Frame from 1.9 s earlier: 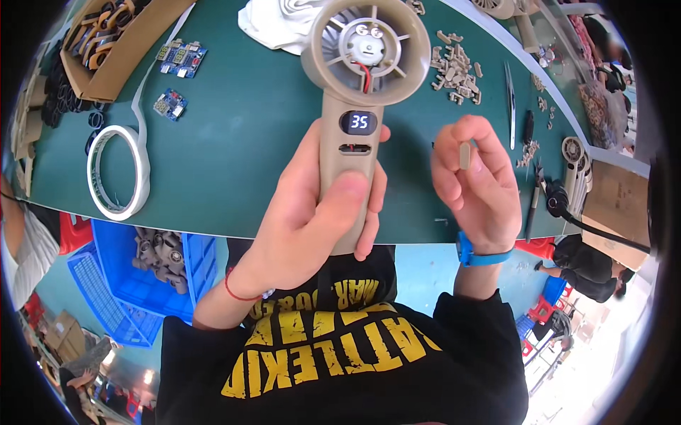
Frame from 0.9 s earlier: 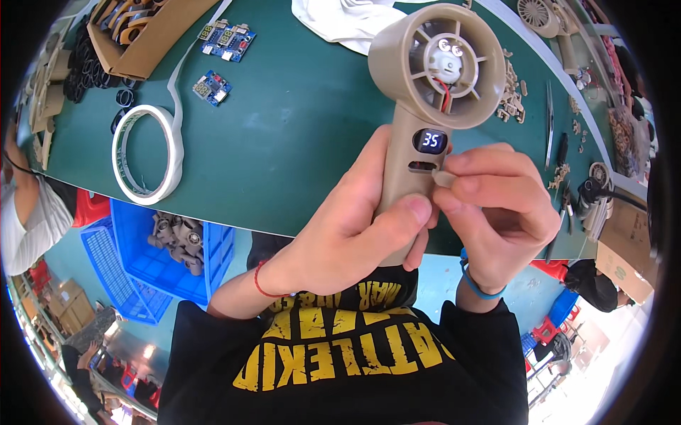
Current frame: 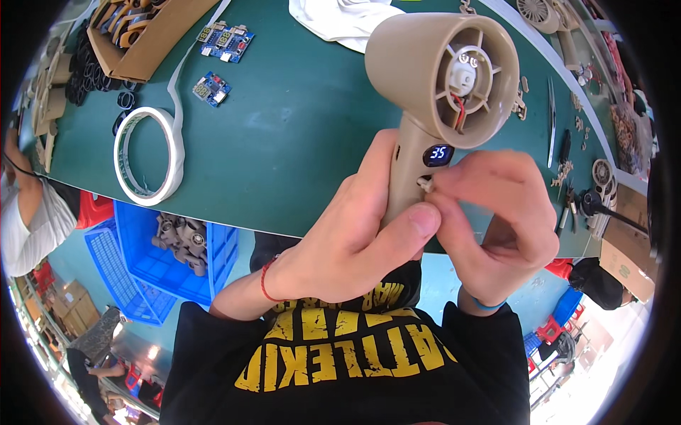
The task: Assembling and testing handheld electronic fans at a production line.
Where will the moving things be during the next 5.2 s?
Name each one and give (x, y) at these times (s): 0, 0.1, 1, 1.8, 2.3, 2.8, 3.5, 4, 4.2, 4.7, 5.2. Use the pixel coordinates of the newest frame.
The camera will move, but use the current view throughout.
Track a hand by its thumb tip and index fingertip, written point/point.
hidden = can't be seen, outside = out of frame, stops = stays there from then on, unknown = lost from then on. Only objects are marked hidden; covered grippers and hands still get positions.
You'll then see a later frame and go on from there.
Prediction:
beige handheld fan: (428, 133) (427, 134) (431, 135) (430, 131) (428, 131) (420, 129) (420, 129) (421, 130) (408, 125) (521, 190) (614, 347)
left hand: (430, 210)/(429, 156) (429, 213)/(428, 156) (434, 199)/(430, 154) (408, 177)/(421, 155) (417, 185)/(429, 149) (421, 191)/(428, 138) (404, 172)/(429, 149) (420, 187)/(429, 149) (396, 179)/(423, 137) (459, 298)/(482, 183) (431, 287)/(467, 235)
right hand: (440, 201)/(449, 183) (440, 204)/(447, 183) (448, 211)/(447, 187) (438, 197)/(450, 168) (441, 199)/(448, 175) (437, 206)/(448, 173) (442, 201)/(444, 167) (441, 203)/(445, 172) (433, 209)/(438, 179) (508, 237)/(518, 177) (589, 392)/(594, 377)

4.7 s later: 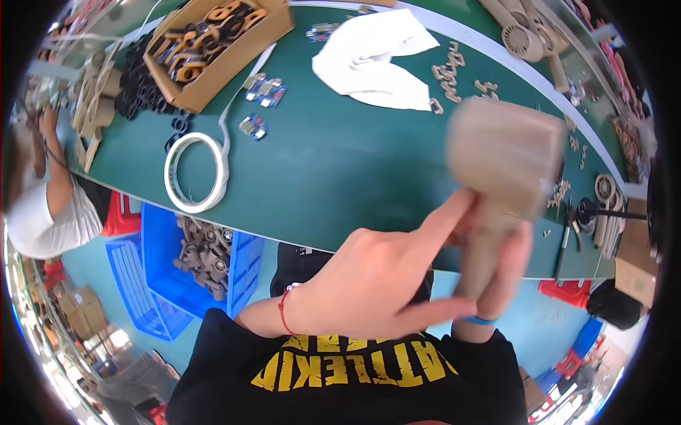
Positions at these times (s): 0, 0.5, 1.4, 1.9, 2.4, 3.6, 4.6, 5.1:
beige handheld fan: (497, 202) (615, 333) (292, 282) (379, 326) (407, 304) (419, 284) (408, 269) (391, 273)
black electric screwdriver: (585, 214) (585, 214) (585, 214) (603, 188) (627, 227) (575, 206) (569, 274) (523, 324)
small beige plastic clip: (503, 204) (503, 204) (543, 179) (548, 232) (548, 232) hidden hidden hidden
tiny metal screw: (470, 183) (470, 183) (470, 183) (470, 183) (470, 183) (482, 194) hidden hidden
left hand: (449, 300)/(458, 197) (427, 295)/(455, 247) (145, 333)/(181, 238) (363, 368)/(375, 343) (420, 325)/(413, 317) (443, 304)/(436, 292) (445, 297)/(453, 275) (424, 304)/(422, 297)
right hand: (490, 244)/(500, 194) (595, 383)/(597, 367) (535, 176)/(537, 170) (601, 193)/(606, 178) (646, 229)/(638, 178) (646, 261)/(632, 181) unknown

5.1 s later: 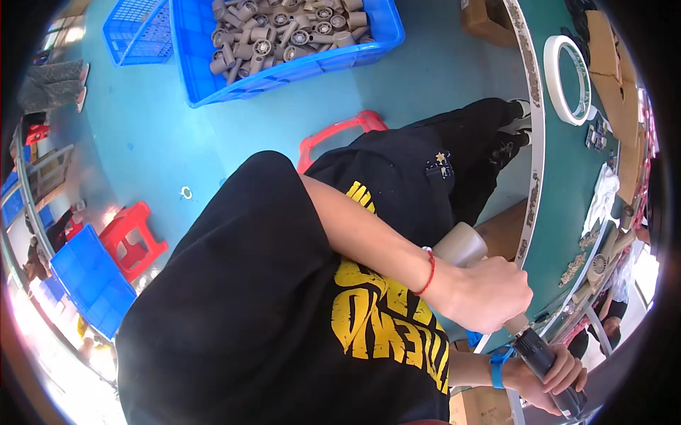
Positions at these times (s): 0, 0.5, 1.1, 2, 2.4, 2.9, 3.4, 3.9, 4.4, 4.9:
beige handheld fan: (477, 266) (456, 256) (449, 265) (459, 273) (540, 193) (575, 173) (576, 184) (576, 202) stops
black electric screwdriver: (547, 370) (547, 381) (518, 367) (517, 384) hidden hidden hidden hidden hidden hidden
left hand: (490, 313)/(494, 307) (498, 335)/(508, 297) (477, 307)/(483, 296) (482, 314)/(478, 306) (535, 307)/(531, 297) (555, 270)/(563, 254) unknown
right hand: (565, 410)/(574, 386) (560, 421)/(566, 408) (554, 416)/(549, 416) outside/(536, 423) (547, 347)/(549, 339) (478, 246)/(465, 226) (295, 146)/(294, 148) (396, 120)/(396, 124) (442, 107)/(442, 109) (457, 88)/(460, 89)

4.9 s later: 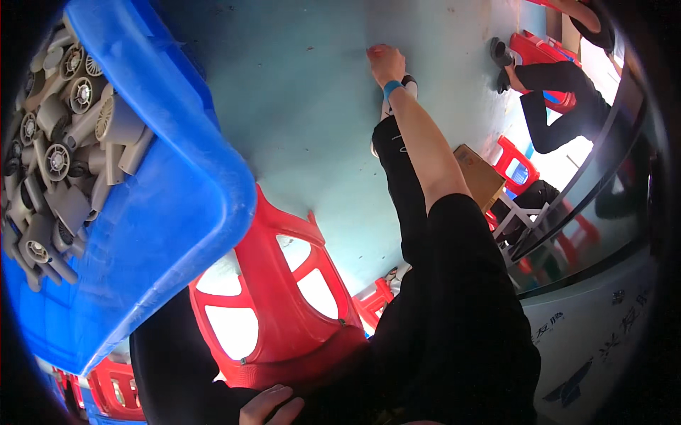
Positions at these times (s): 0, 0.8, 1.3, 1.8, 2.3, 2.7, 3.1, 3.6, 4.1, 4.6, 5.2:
left hand: outside/(298, 402) outside/(286, 398) outside/(300, 407) (311, 418)/(299, 406) (358, 404)/(353, 398) (326, 407)/(311, 400) outside (267, 401)/(250, 368) (270, 411)/(247, 383) (278, 394)/(261, 382) (270, 286)/(245, 271)
right hand: (368, 50)/(371, 50) (356, 53)/(363, 54) (353, 95)/(358, 98) (338, 367)/(320, 359) (364, 396)/(358, 385) (350, 293)/(339, 303) (326, 70)/(324, 68) outside outside (438, 97)/(444, 99) outside

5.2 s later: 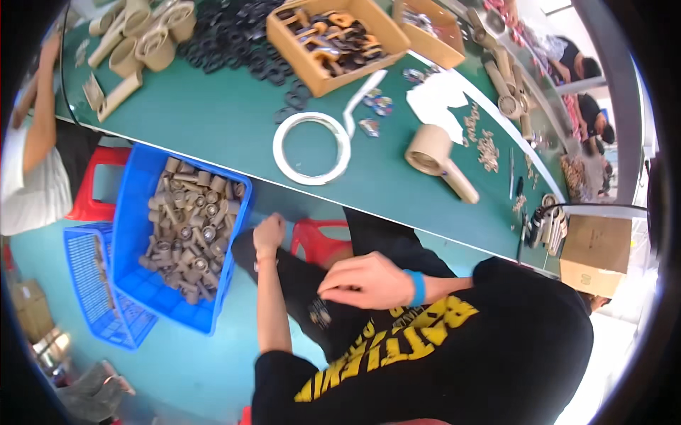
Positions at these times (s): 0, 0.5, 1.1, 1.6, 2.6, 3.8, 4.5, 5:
beige handheld fan: (441, 161) (441, 161) (446, 162) (471, 272) (446, 277) (458, 261) (448, 264) (446, 269)
black electric screwdriver: (535, 226) (535, 226) (535, 226) (535, 220) (528, 193) (531, 237) (525, 252) (521, 256)
tiny metal screw: hidden hidden (487, 205) (492, 195) (476, 199) (475, 253) (475, 258) hidden
left hand: (284, 220)/(280, 224) (443, 226)/(446, 201) (453, 195)/(471, 180) (474, 291)/(473, 256) (457, 287)/(453, 284) (464, 257)/(470, 252) (463, 270)/(460, 262) (458, 274)/(457, 267)
right hand: (330, 295)/(327, 290) (475, 214)/(472, 220) (466, 207)/(472, 202) (530, 229)/(544, 211) (539, 183)/(542, 166) (570, 237)/(570, 213) (563, 266)/(565, 244) (573, 270)/(572, 251)

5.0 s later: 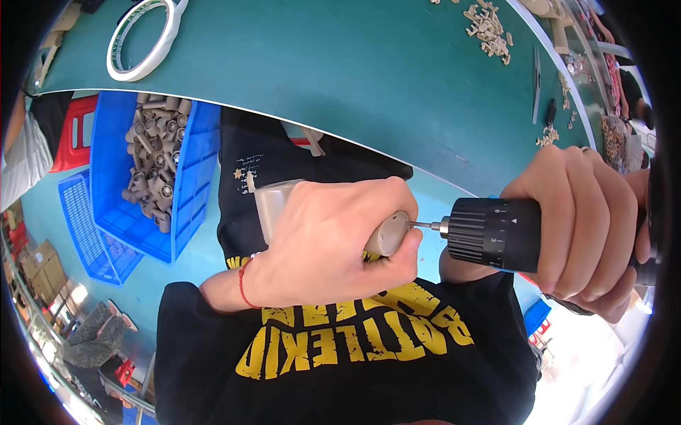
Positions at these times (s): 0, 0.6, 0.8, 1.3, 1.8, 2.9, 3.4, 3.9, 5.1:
beige handheld fan: (346, 221) (354, 200) (416, 199) (459, 184) (516, 180) (518, 418) (591, 312) (589, 201) (646, 234)
black electric screwdriver: (537, 236) (588, 199) (616, 186) (585, 160) (575, 181) stops
beige handheld fan: outside outside outside outside outside outside outside outside (604, 53)
left hand: (397, 234)/(394, 221) (421, 218)/(427, 169) (432, 221)/(445, 169) (488, 210)/(488, 169) (537, 198)/(527, 159) (490, 193)/(521, 179) (469, 143)/(485, 137) (473, 150)/(489, 144) unknown
right hand: (621, 312)/(639, 272) (637, 216)/(635, 187) (607, 164)/(608, 153) (581, 156)/(584, 153) (495, 242)/(495, 157) (558, 372)/(563, 368) (594, 308)/(598, 288) (599, 214)/(600, 193) (583, 257)/(612, 205)

